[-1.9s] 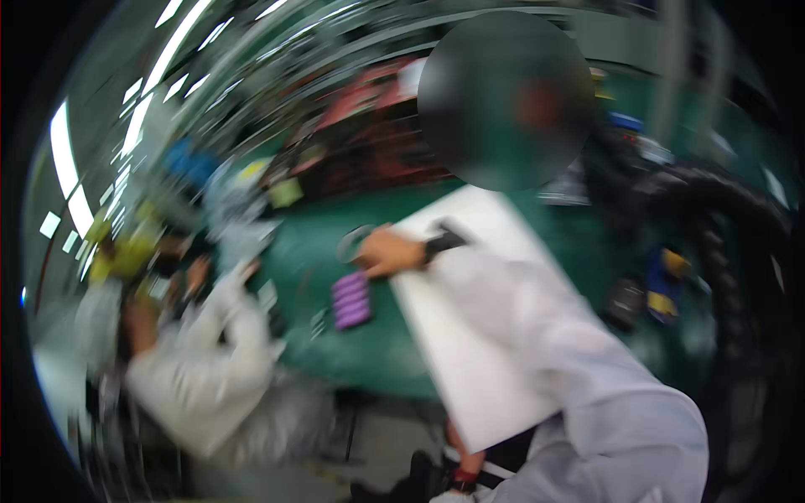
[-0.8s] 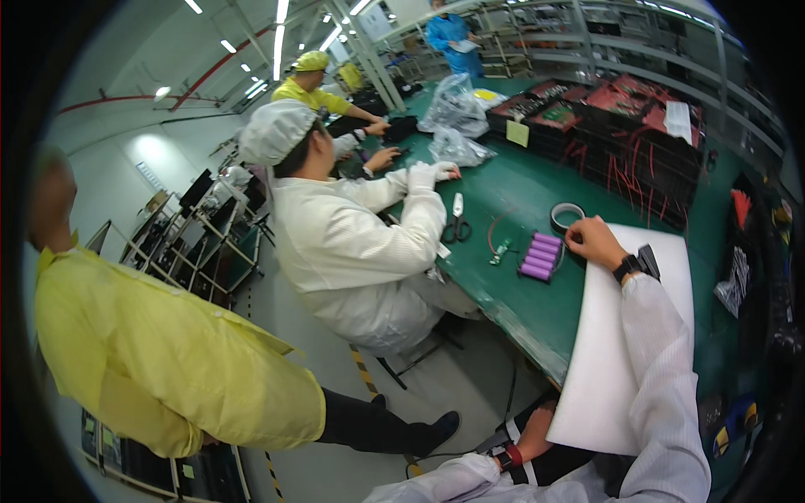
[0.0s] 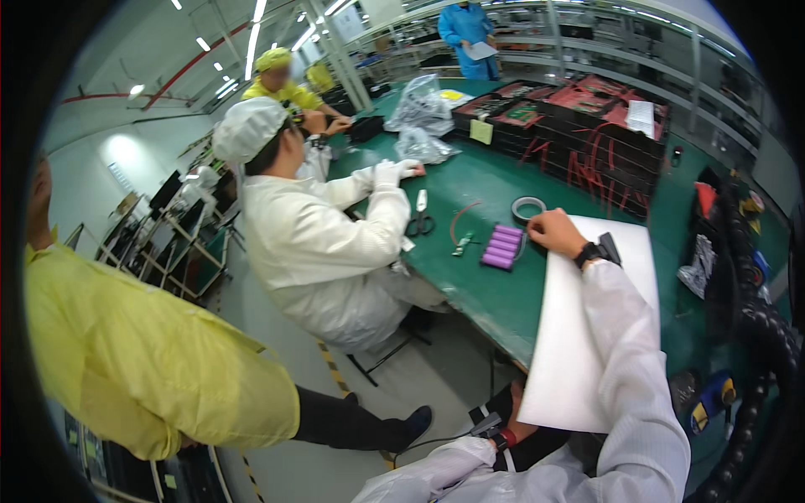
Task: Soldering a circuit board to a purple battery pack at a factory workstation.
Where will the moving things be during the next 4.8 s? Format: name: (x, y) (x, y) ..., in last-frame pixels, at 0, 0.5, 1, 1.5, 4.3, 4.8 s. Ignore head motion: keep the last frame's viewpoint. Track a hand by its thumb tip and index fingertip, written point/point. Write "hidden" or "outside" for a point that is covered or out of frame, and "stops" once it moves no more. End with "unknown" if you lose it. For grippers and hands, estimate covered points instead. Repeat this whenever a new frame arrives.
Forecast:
left hand: (548, 399)/(545, 383) (534, 371)/(547, 370) (515, 350)/(538, 350) (524, 356)/(543, 362) unknown

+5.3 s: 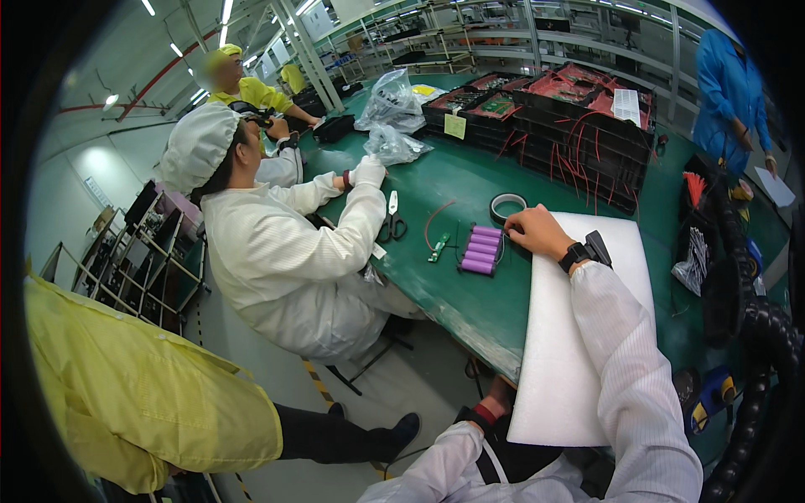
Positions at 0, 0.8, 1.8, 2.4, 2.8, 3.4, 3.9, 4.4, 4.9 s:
right hand: (512, 232)/(508, 230) (514, 223)/(514, 222) outside/(586, 499) unknown

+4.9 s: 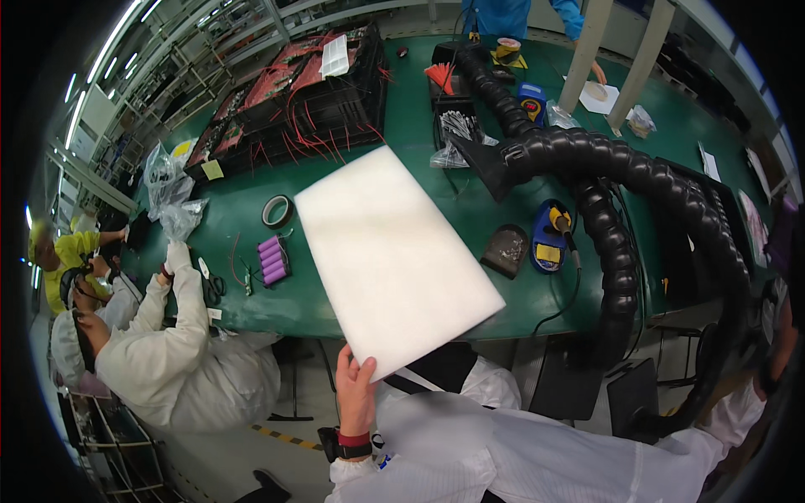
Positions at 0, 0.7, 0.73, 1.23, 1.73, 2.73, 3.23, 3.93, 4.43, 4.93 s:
white foam sheet: (390, 258) (259, 144) (273, 137) (359, 121) (367, 104) (733, 194) (700, 192) stops
purple battery pack: (686, 258) (460, 299) (455, 298) (428, 283) stops
left hand: (371, 361)/(359, 341) (226, 341)/(216, 305) (227, 332)/(220, 296) (258, 253)/(272, 223) (281, 279)/(286, 238) (133, 354)/(130, 345) (127, 309)/(129, 282) (315, 249)/(321, 244) (351, 259)/(357, 255) (340, 249)/(345, 242)

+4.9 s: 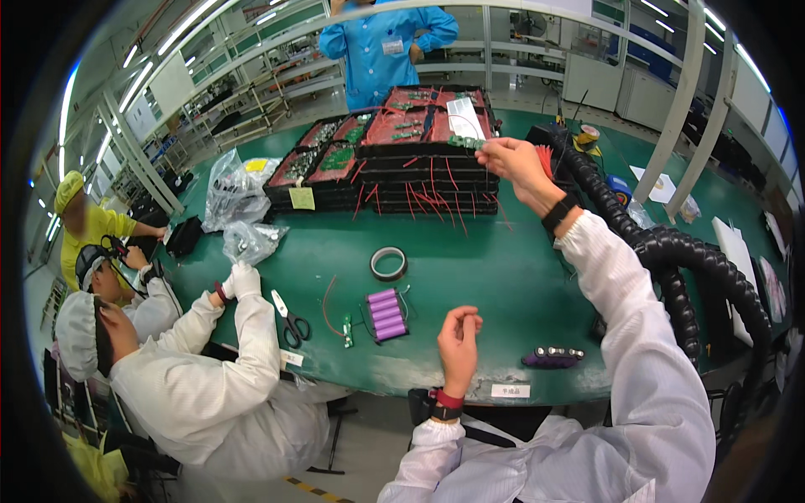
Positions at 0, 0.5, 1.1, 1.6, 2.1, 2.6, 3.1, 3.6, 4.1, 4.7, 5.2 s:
green circuit board with wires: (467, 143) (480, 273) (501, 304) (494, 307) (490, 312) (503, 311) (500, 307) (494, 313) (497, 308) stops
soldering iron: (658, 313) (658, 313) (658, 313) (658, 313) (660, 316) (670, 326) (691, 322) (603, 299) (584, 292) (592, 293) (596, 304)
left hand: (472, 313)/(475, 308) (491, 291)/(492, 285) (489, 296)/(487, 296) (477, 296)/(478, 296) (478, 302)/(477, 300) (487, 308)/(485, 302) (483, 300)/(482, 294) (487, 298)/(489, 295) (499, 311)/(489, 296) (494, 313)/(504, 291) (495, 313)/(505, 295)
right hand: (490, 145)/(487, 144) (489, 276)/(491, 276) (511, 295)/(506, 283) (596, 354)/(588, 350) (651, 327)/(657, 318) (669, 328)/(670, 321) (692, 364)/(702, 335) (579, 310)/(579, 289) (565, 299)/(562, 286) (572, 302)/(572, 286) (575, 314)/(578, 294)

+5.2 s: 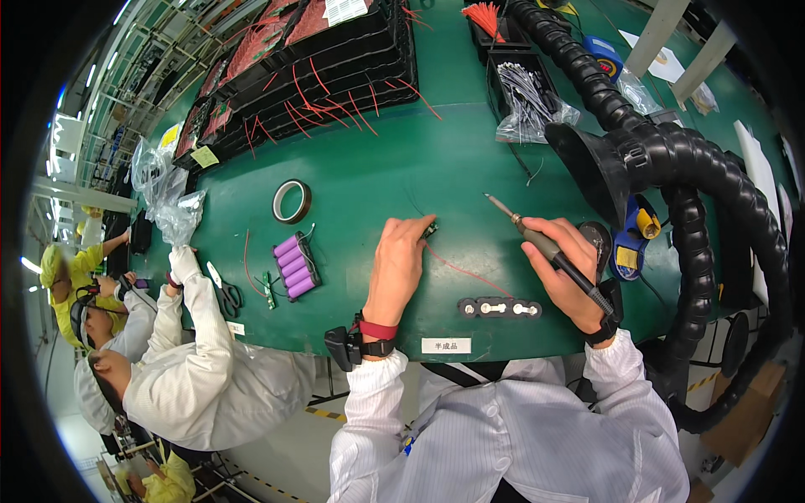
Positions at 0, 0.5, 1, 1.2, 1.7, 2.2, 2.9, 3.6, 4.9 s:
green circuit board with wires: (428, 234) (423, 232) (434, 227) (439, 227) (445, 241) (448, 243) (449, 242) hidden (447, 243)
soldering iron: (551, 250) (553, 253) (543, 249) (532, 250) (512, 248) (512, 246) (508, 248) stops
left hand: (421, 243)/(431, 217) (420, 240)/(423, 217) (433, 236)/(428, 209) (441, 236)/(434, 208) (450, 241)/(446, 211) stops
right hand: (527, 248)/(529, 221) (533, 252)/(535, 226) (524, 251)/(527, 227) (515, 252)/(517, 228) (508, 251)/(509, 229) (510, 249)/(512, 227) (510, 253)/(508, 230) (509, 257)/(509, 235) (509, 259)/(509, 239)

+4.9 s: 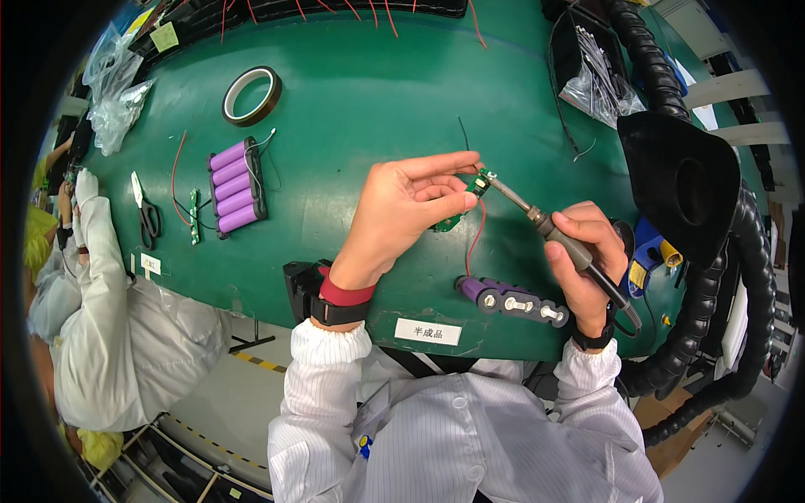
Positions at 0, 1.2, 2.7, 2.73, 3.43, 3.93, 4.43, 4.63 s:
soldering iron: (566, 243) (567, 237) (566, 237) (566, 238) (568, 238) (568, 240) (571, 243) (585, 243)
right hand: (543, 244)/(556, 220) (546, 241)/(555, 216) (550, 233)/(551, 214) (550, 232)/(550, 214) (547, 236)/(551, 213) (546, 239)/(552, 216) (552, 241)/(559, 218) (573, 245)/(581, 218)

